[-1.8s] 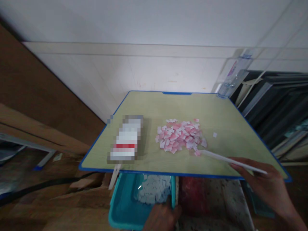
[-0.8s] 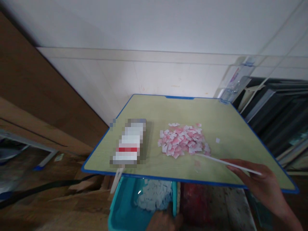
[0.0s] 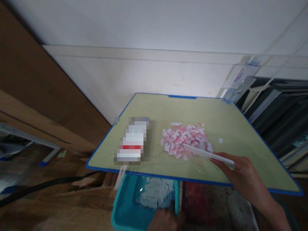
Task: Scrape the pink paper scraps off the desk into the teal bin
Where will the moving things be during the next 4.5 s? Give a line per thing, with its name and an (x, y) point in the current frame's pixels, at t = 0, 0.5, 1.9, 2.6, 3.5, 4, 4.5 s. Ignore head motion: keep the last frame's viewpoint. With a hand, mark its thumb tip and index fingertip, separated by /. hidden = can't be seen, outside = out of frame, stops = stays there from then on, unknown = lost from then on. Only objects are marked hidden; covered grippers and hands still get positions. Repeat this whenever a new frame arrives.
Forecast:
white plastic scraper card: (208, 155) (229, 168) (231, 173) (247, 164) hidden hidden (211, 160)
right hand: (214, 161)/(207, 158) (235, 174)/(228, 172) (232, 177)/(224, 174) (253, 170)/(252, 167) unknown

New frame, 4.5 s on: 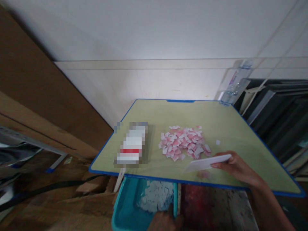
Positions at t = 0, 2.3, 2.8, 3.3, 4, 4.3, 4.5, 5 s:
white plastic scraper card: (208, 162) (229, 164) (223, 163) (204, 157) (224, 165) (219, 167) (222, 164) (220, 165)
right hand: (210, 165)/(210, 166) (234, 169)/(231, 170) (227, 167)/(226, 168) (205, 161)/(201, 160) (225, 171)/(221, 170) (221, 171)/(216, 169) (225, 170)/(221, 170) (222, 170)/(218, 168)

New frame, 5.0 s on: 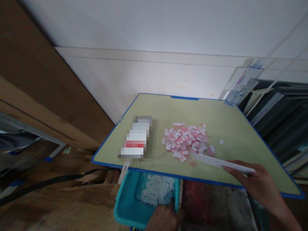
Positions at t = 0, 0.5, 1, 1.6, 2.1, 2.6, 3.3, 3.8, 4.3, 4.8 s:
white plastic scraper card: (224, 164) (223, 164) (219, 162) (221, 164) (222, 168) (228, 160) (227, 176) (231, 182) (212, 157) (202, 165)
left hand: (173, 224)/(178, 219) (174, 224)/(179, 219) (173, 224)/(179, 219) (172, 224)/(179, 219) (173, 224)/(178, 220) (173, 226)/(179, 218) outside/(180, 220) outside/(179, 220) (175, 230)/(179, 220) (176, 227)/(180, 220)
right hand: (226, 169)/(222, 166) (224, 167)/(221, 168) (223, 168)/(219, 168) (224, 169)/(219, 168) (226, 173)/(223, 171) (232, 166)/(230, 164) (231, 180)/(232, 184) (233, 185)/(227, 183) (215, 164)/(212, 162) (206, 168)/(199, 165)

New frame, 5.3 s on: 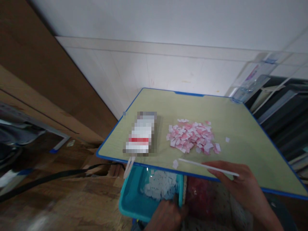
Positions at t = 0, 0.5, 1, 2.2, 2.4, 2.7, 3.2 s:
white plastic scraper card: (208, 167) (201, 166) (197, 151) (184, 150) (184, 156) (183, 156) (190, 162)
small white paper scrap: hidden (168, 137) (168, 137) (164, 148) (160, 162) (160, 162) hidden
right hand: (211, 171)/(202, 169) (201, 171)/(195, 170) (203, 157)/(199, 156) (189, 154)/(184, 154) (187, 159)/(184, 161) (187, 160)/(185, 161) (195, 166)/(193, 171)

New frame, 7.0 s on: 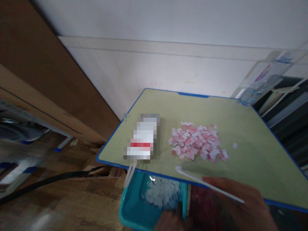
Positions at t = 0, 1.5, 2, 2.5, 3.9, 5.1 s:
white plastic scraper card: (209, 186) (189, 175) (199, 176) (211, 169) (189, 159) (260, 157)
small white paper scrap: (179, 169) (164, 173) hidden hidden hidden hidden
left hand: (185, 230)/(186, 225) (185, 228)/(187, 223) (183, 228)/(186, 224) (183, 228)/(185, 224) (180, 229)/(186, 222) (177, 227)/(185, 219)
right hand: (218, 188)/(202, 183) (194, 178)/(186, 180) (200, 180)/(193, 180) (215, 178)/(209, 177) (196, 164)/(192, 160) (262, 163)/(262, 163)

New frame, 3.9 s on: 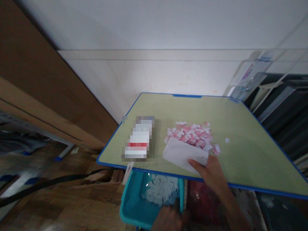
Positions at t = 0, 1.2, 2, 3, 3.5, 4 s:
white plastic scraper card: (184, 156) (252, 150) hidden (191, 173) (187, 190) (203, 173)
small white paper scrap: (227, 140) (224, 143) hidden (165, 167) (159, 167) (159, 167)
left hand: (181, 226)/(186, 219) (177, 224)/(186, 216) outside/(186, 219) outside/(187, 223) outside/(188, 221) outside/(187, 223)
right hand: (190, 160)/(187, 157) (254, 156)/(254, 156) unknown

